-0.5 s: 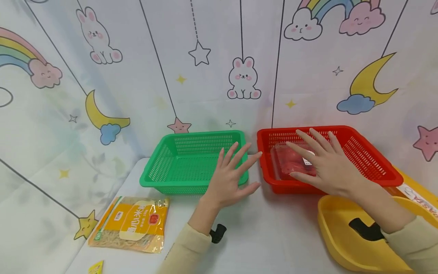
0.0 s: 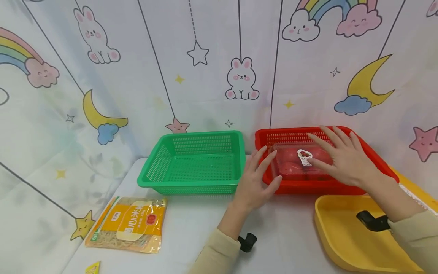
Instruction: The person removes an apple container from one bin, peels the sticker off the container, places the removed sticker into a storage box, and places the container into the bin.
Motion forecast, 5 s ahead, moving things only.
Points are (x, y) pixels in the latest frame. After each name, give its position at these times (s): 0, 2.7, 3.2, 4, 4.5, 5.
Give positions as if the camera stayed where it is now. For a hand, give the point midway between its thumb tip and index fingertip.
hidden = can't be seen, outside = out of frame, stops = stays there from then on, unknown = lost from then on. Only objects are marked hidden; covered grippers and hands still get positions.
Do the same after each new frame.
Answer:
clear plastic container of red fruit: (307, 162) hidden hidden (303, 156) (264, 179) (248, 207)
white fruit label sticker: (305, 158) hidden hidden (295, 145) (259, 170) (244, 200)
left hand: (280, 165) (272, 173) (274, 173) (249, 180) (215, 182) (200, 203)

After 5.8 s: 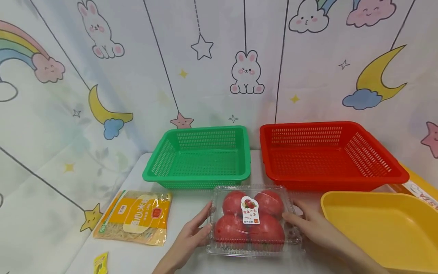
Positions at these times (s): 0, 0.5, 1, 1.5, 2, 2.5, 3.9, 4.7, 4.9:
white fruit label sticker: (250, 211) (250, 211) (250, 211) (249, 211) (249, 211) (266, 196) (350, 232) stops
left hand: (213, 213) (211, 206) (220, 199) stops
right hand: (287, 208) (287, 197) (257, 193) (245, 203) (247, 204) (271, 188) (354, 224) (310, 201) (296, 201)

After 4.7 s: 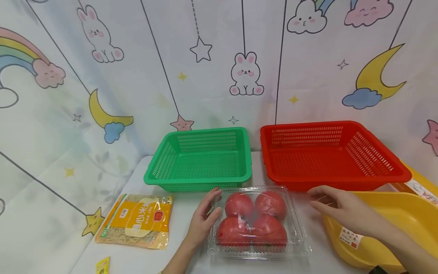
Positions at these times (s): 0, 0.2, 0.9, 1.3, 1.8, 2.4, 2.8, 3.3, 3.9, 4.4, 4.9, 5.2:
clear plastic container of red fruit: (255, 221) (255, 221) (255, 221) (254, 221) (252, 220) (253, 220) (257, 224) (253, 233) (242, 187) (224, 155) (215, 145) (209, 143)
left hand: (222, 201) (222, 200) (216, 202) (216, 204) (213, 205) (211, 204) (207, 202) (205, 202) (202, 202) (189, 190) (169, 184) (158, 183)
right hand: (311, 202) (298, 202) (288, 205) (288, 207) (286, 208) (289, 206) (297, 207) (295, 210) (282, 168) (260, 142) (248, 134) (241, 133)

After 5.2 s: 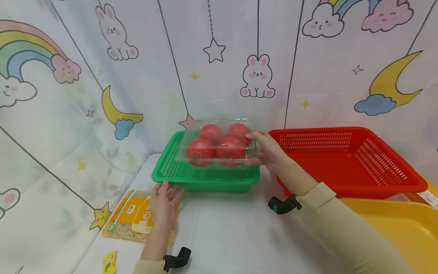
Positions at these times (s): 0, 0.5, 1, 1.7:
clear plastic container of red fruit: (219, 143) (209, 152) (205, 158) hidden
right hand: (251, 134) (235, 139) (231, 153) unknown

